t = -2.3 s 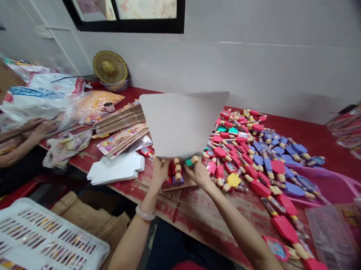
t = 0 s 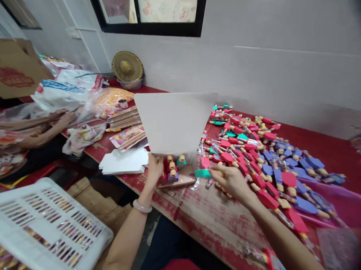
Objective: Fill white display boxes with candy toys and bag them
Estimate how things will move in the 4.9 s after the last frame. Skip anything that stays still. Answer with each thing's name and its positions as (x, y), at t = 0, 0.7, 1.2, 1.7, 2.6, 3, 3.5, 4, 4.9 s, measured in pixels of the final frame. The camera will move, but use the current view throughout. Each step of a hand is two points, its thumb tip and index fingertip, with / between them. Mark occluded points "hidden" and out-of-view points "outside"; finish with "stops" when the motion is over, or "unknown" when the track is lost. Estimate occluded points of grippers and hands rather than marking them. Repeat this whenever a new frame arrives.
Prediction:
green candy toy: (203, 173) (181, 160) (182, 165) (182, 165) (182, 165) (182, 165) (182, 165) hidden hidden
green candy toy: hidden hidden (213, 147) (205, 155) (189, 174) (182, 172) (187, 173) stops
yellow candy toy: (237, 184) (237, 184) (237, 184) (237, 184) hidden hidden (238, 195) (207, 169) (188, 158)
left hand: (161, 157)/(157, 154) (161, 157)/(157, 154) (160, 156)/(157, 154) (161, 157)/(157, 154) (162, 158)/(158, 154) (162, 157)/(158, 154) (162, 154)/(156, 150) (190, 166)/(190, 159) (185, 168)/(184, 158)
right hand: (211, 170)/(210, 173) (178, 163)/(180, 162) unknown

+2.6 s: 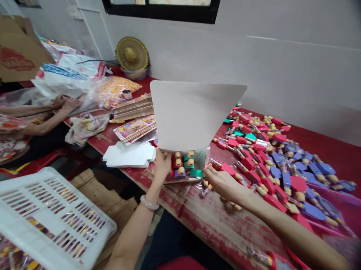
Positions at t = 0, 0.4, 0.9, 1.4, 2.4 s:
white display box with printed lid: (184, 139) (184, 139) (178, 141) (182, 140) (177, 139)
green candy toy: (197, 173) (190, 171) (195, 173) stops
yellow candy toy: hidden hidden (244, 196) (221, 171) (198, 157)
left hand: (168, 154)/(164, 150) (168, 154)/(164, 150) (168, 151)/(161, 145) (198, 165)/(198, 157) (192, 166)/(191, 155)
right hand: (213, 179)/(205, 178) (197, 174)/(189, 171) (246, 205)/(238, 190) (224, 174)/(221, 166) (195, 162)/(194, 161)

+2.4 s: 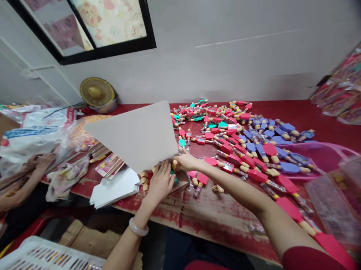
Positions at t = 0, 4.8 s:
yellow candy toy: (175, 164) (160, 159)
right hand: (177, 168)/(176, 167) (137, 133)/(134, 132)

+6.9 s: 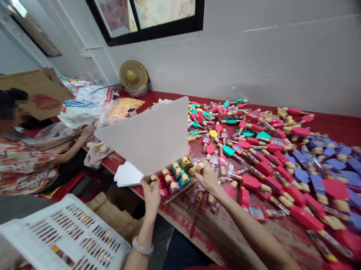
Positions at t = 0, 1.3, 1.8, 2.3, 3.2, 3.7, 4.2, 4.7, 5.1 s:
white display box with printed lid: (162, 159) (149, 163) (161, 153) (168, 153) (169, 150) (165, 180) (177, 172) (178, 168) (179, 167)
yellow candy toy: (197, 168) (190, 166) (190, 166) (190, 166) (190, 166) (190, 166) hidden hidden hidden
yellow candy toy: (192, 138) (191, 137) (208, 145) (200, 182) (191, 172) (192, 175) hidden hidden hidden
left hand: (158, 177)/(150, 177) (154, 179)/(145, 179) (156, 173)/(149, 171) (159, 174)/(152, 169) (160, 170)/(154, 167) (109, 168)/(136, 160) (160, 190)/(157, 193) (161, 188)/(160, 188) (163, 187)/(163, 186)
right hand: (191, 168)/(194, 167) (197, 134)/(195, 133) (215, 147)/(216, 148) (210, 186)/(199, 186) (198, 172)/(190, 167) (203, 167)/(197, 161) (204, 179)/(201, 179) (201, 177)/(199, 177) (204, 173)/(200, 172)

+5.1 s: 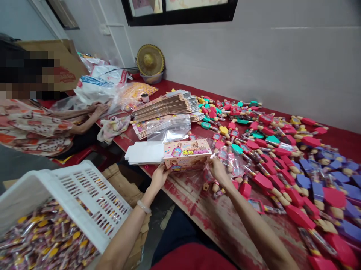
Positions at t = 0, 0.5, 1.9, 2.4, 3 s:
white display box with printed lid: (187, 154) (182, 156) (249, 202) (253, 200) (263, 215)
clear plastic bag: (225, 165) (225, 165) (188, 176) (178, 130) (186, 136)
left hand: (170, 169)/(170, 168) (159, 163)/(161, 160) (187, 157)/(184, 153) (176, 124)/(172, 122) (168, 148)/(172, 128)
right hand: (211, 163)/(207, 162) (181, 144)/(185, 137) (203, 199)/(201, 187) (205, 181)/(201, 163) (229, 139)/(224, 140)

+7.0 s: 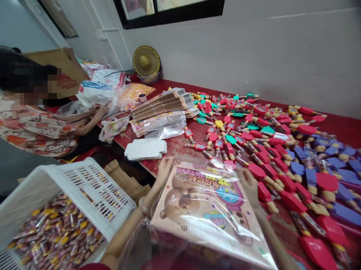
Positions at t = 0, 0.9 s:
white display box with printed lid: (208, 210) (177, 165)
clear plastic bag: (206, 206) (185, 163)
left hand: (174, 148)/(172, 153) (149, 164)/(150, 163)
right hand: (240, 162)/(240, 167) (152, 161)/(154, 165)

